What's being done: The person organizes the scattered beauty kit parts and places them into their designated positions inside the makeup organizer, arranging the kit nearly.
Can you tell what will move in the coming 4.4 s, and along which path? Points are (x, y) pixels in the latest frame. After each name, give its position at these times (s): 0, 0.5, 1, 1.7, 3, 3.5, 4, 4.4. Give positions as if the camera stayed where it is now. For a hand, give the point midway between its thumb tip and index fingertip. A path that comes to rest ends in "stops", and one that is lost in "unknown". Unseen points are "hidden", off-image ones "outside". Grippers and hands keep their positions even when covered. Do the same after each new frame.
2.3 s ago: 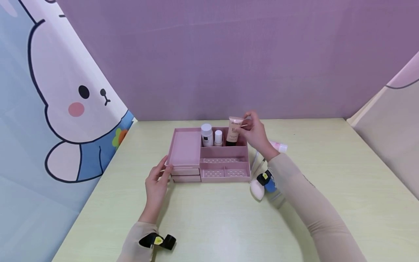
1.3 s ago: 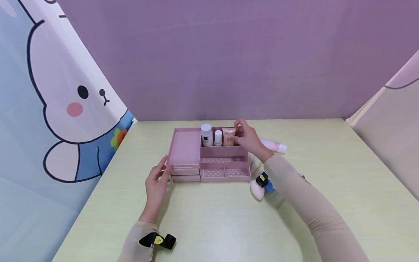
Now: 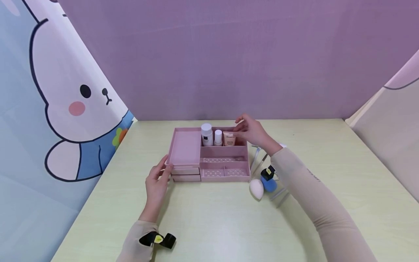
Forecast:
right hand: (233, 128) (244, 126) (254, 127) (262, 136) (268, 145) (268, 149) stops

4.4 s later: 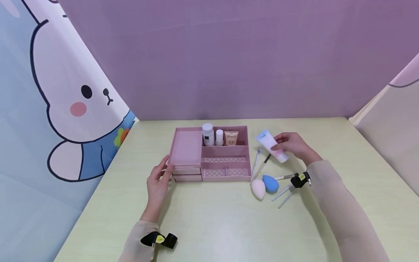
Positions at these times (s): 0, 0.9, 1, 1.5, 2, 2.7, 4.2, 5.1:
pale blue and pink tube: (272, 146) (268, 136) (268, 136) (267, 136) (261, 132) (254, 126) (243, 127) (241, 137)
right hand: (272, 145) (270, 132) (271, 130) (268, 128) (265, 123) (259, 117) (245, 120) (242, 131)

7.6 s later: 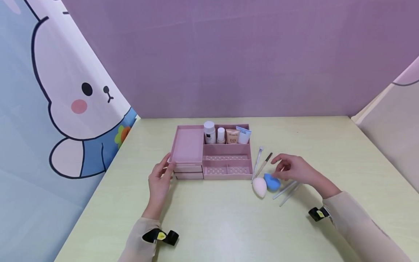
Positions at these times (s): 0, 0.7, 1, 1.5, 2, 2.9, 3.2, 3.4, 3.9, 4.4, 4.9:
blue makeup sponge: (272, 182) (272, 183) (272, 183) (272, 183) (271, 178) (264, 169) (260, 168) (255, 166) (242, 166) (231, 167) (223, 167)
right hand: (271, 171) (272, 182) (272, 182) (272, 183) (273, 178) (265, 169) (260, 168) (256, 167) (243, 166) (232, 167) (223, 167)

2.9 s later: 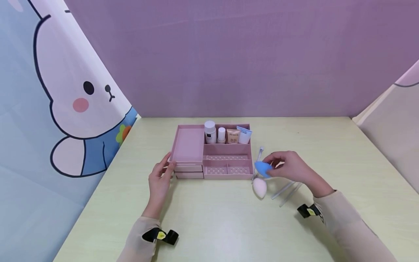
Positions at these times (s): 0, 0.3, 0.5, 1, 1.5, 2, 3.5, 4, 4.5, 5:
blue makeup sponge: (264, 169) (260, 168) (256, 167) (242, 166) (232, 167) (223, 167) (217, 170) stops
right hand: (265, 169) (261, 168) (257, 167) (243, 166) (233, 167) (223, 167) (218, 169) (225, 167) (239, 167) (251, 173)

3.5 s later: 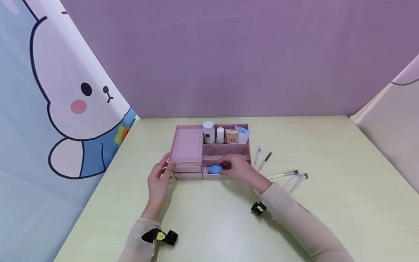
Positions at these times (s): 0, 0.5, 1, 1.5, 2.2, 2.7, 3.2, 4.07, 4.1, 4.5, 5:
pale pink makeup sponge: (259, 187) (259, 187) (259, 187) (259, 187) (258, 186) (261, 187) (262, 187) (254, 177) (253, 176) (248, 172) (241, 168)
right hand: (217, 169) (224, 167) (238, 167) (249, 173) (258, 183) (260, 185) (261, 186) (254, 176) (253, 176) (249, 171) (243, 167)

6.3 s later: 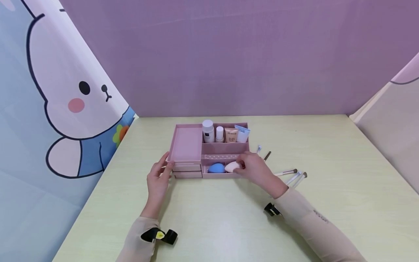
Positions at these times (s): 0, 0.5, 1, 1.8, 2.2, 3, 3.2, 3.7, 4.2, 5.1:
white makeup brush with brown bristles: (297, 183) (297, 183) (297, 183) (297, 183) (297, 183) (297, 183) (297, 183) (294, 192) (307, 197) (307, 190)
right hand: (236, 169) (237, 169) (236, 167) (250, 160) (261, 162) (285, 172) (291, 176) (300, 185) (300, 185) (297, 176)

